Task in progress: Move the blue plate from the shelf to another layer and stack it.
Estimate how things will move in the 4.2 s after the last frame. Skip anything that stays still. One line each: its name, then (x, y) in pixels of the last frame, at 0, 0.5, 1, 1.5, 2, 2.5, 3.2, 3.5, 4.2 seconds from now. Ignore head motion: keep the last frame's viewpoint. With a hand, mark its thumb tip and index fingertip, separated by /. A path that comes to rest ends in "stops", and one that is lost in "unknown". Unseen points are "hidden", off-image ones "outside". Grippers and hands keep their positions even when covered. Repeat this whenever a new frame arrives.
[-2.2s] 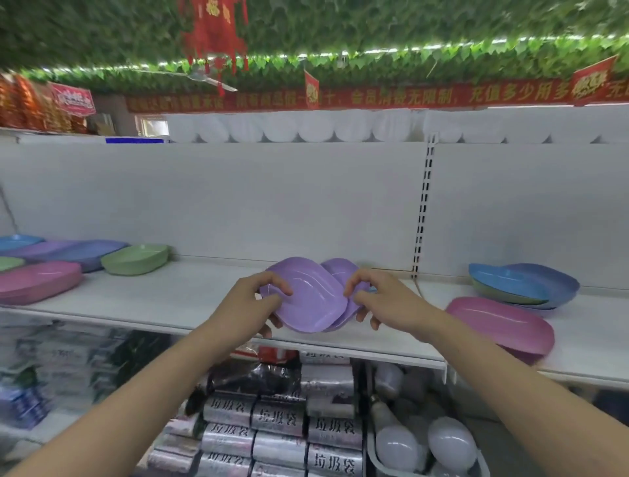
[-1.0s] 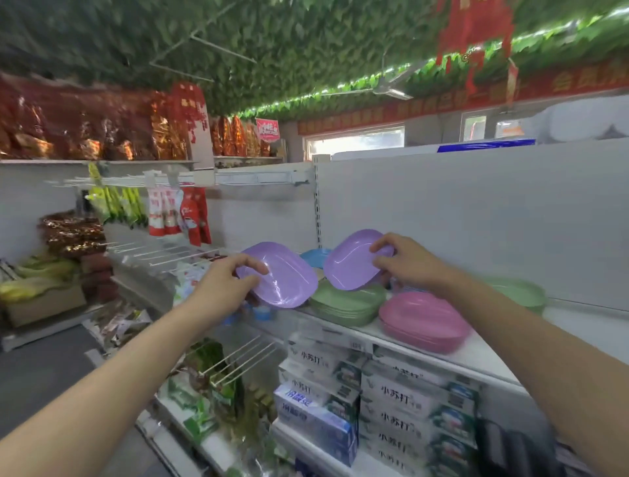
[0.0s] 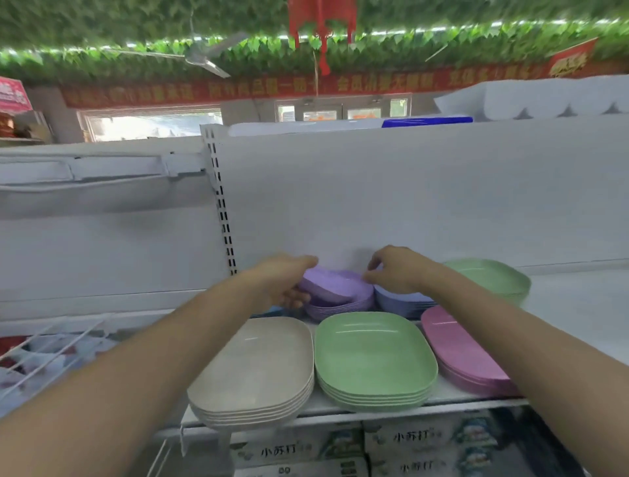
left hand: (316, 263)/(307, 275) (316, 302)/(305, 305) (340, 289)/(347, 282) (614, 321)/(605, 306) outside outside outside outside outside
right hand: (363, 275)/(371, 274) (364, 285)/(367, 276) (372, 289)/(370, 287) outside/(620, 315) outside outside outside outside outside

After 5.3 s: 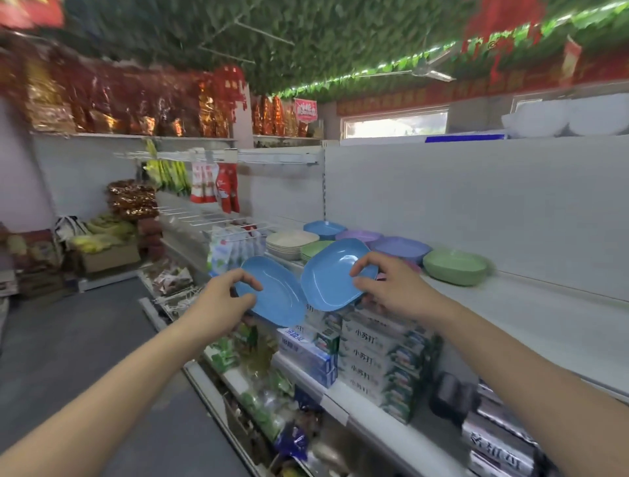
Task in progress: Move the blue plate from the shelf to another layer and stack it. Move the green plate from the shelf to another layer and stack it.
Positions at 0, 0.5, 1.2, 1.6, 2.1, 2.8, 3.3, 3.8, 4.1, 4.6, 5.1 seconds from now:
blue plastic plate: (270, 291) (264, 221) (293, 210) (316, 223) (324, 228) stops
blue plastic plate: (337, 274) (329, 214) (319, 219) (325, 229) hidden hidden hidden hidden hidden hidden hidden
left hand: (253, 294)/(261, 290) (251, 222)/(257, 219) (280, 208)/(285, 206) (307, 217)/(308, 211) (312, 227)/(314, 229) (308, 224)/(313, 224) (378, 242)/(395, 244) outside unknown
right hand: (356, 281)/(354, 277) (338, 216)/(336, 213) (312, 220)/(328, 216) (319, 231)/(333, 233) (322, 232)/(336, 235) (324, 227)/(327, 227) (394, 249)/(401, 245) outside unknown

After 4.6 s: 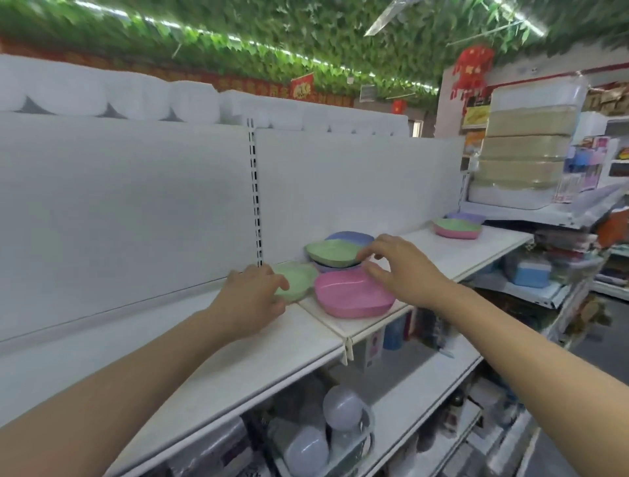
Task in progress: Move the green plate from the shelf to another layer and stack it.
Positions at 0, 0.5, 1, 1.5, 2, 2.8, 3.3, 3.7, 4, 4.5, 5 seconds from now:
green plastic plate: (290, 280) (283, 270) (283, 274) (242, 285) outside hidden hidden hidden hidden outside outside
green plastic plate: (334, 252) (330, 252) (329, 243) (289, 238) outside hidden hidden hidden outside outside hidden
left hand: (284, 297)/(288, 284) (288, 274)/(280, 282) (285, 260)/(281, 276) (235, 304)/(239, 290) outside unknown
right hand: (363, 262)/(357, 261) (338, 256)/(333, 257) (348, 235)/(347, 231) (318, 248)/(315, 247) outside unknown

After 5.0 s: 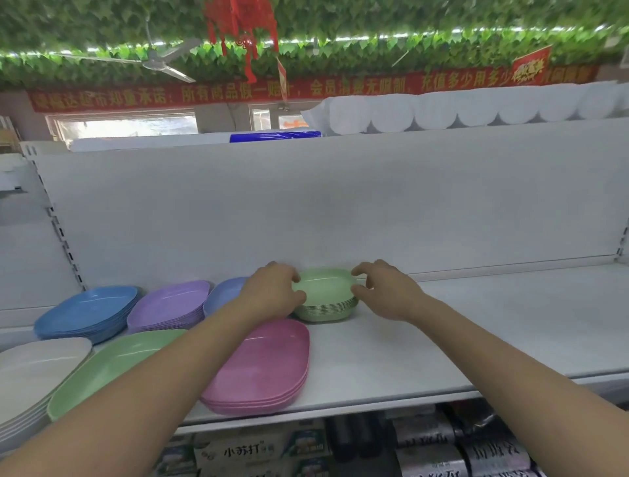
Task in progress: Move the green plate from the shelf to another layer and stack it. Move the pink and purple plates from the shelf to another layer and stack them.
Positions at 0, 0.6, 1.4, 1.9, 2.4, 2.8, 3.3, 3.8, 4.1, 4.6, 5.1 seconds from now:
blue-violet plastic plate: outside outside outside outside outside outside outside outside (576, 399) (289, 282) (173, 268)
left hand: (301, 295)/(297, 281) (452, 322)/(457, 308) outside outside outside outside outside outside outside outside outside
right hand: (354, 284)/(353, 271) (490, 327)/(476, 307) outside outside outside outside outside outside (541, 362)/(532, 366) (305, 274)/(291, 274) (215, 258)/(205, 258)

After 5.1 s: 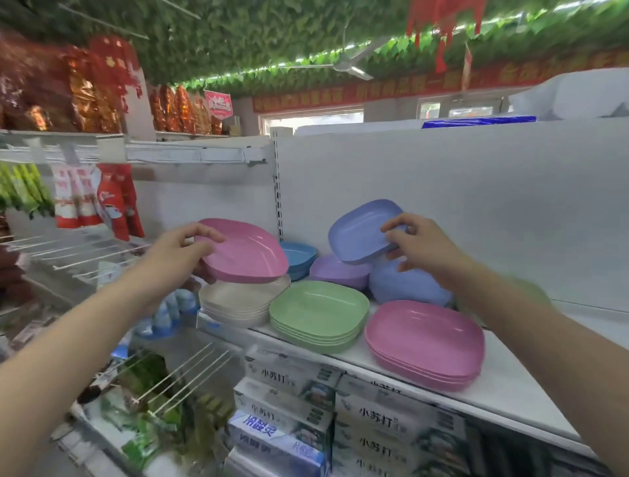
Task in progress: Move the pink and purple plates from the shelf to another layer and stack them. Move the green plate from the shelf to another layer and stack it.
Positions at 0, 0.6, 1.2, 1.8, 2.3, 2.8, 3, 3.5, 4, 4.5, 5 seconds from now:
pink plastic plate: (242, 251) (267, 232) (362, 262) (421, 332) stops
blue-violet plastic plate: (367, 231) (390, 236) (462, 244) (466, 254) (412, 275) stops
left hand: (210, 246)/(223, 244) (249, 225)/(261, 222) (331, 247)/(345, 227) (385, 315)/(385, 308) (357, 267)/(361, 264) (354, 260)/(364, 257) (341, 251)/(354, 246) (310, 250)/(321, 242) (457, 298)/(462, 280) unknown
right hand: (392, 234)/(383, 232) (408, 243)/(402, 240) (496, 257)/(480, 249) (502, 266)/(486, 259) (414, 274)/(434, 254) (413, 278)/(444, 274) (381, 263)/(395, 254) (327, 257)/(332, 252) (471, 309)/(463, 302) unknown

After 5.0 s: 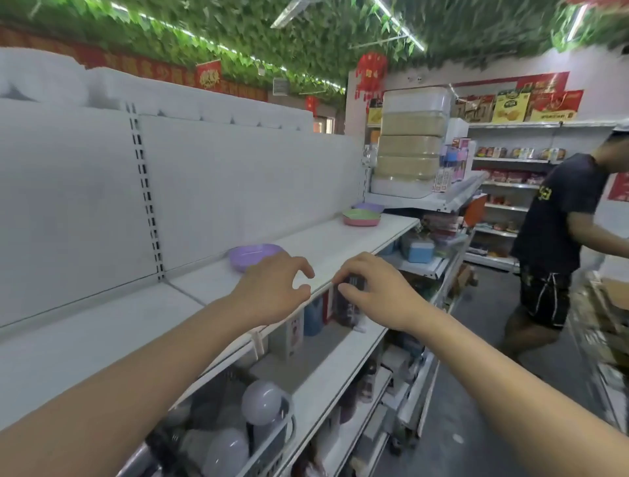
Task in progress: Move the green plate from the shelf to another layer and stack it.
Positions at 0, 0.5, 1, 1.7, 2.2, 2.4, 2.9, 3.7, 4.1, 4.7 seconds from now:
green plastic plate: (362, 213) (362, 213) (362, 213) (371, 208) (362, 215) (357, 213) (359, 223) outside hidden hidden
green plastic plate: hidden hidden hidden (375, 214) (377, 209) (381, 205) (379, 206) (327, 380) hidden hidden
pink plastic plate: (361, 221) (361, 221) (361, 221) (361, 221) (361, 221) (369, 220) (388, 214) hidden hidden hidden
left hand: (308, 285)/(314, 276) (375, 244)/(375, 238) (377, 223)/(373, 216) (364, 206)/(363, 211) (359, 217)/(360, 215) (359, 222)/(359, 218) (363, 231)/(362, 226) outside unknown
right hand: (340, 284)/(334, 284) (399, 246)/(394, 247) (400, 225)/(396, 226) (375, 200)/(374, 202) (377, 218)/(378, 219) (380, 216)/(385, 211) (380, 200)/(381, 208) (331, 352)/(333, 358) outside unknown

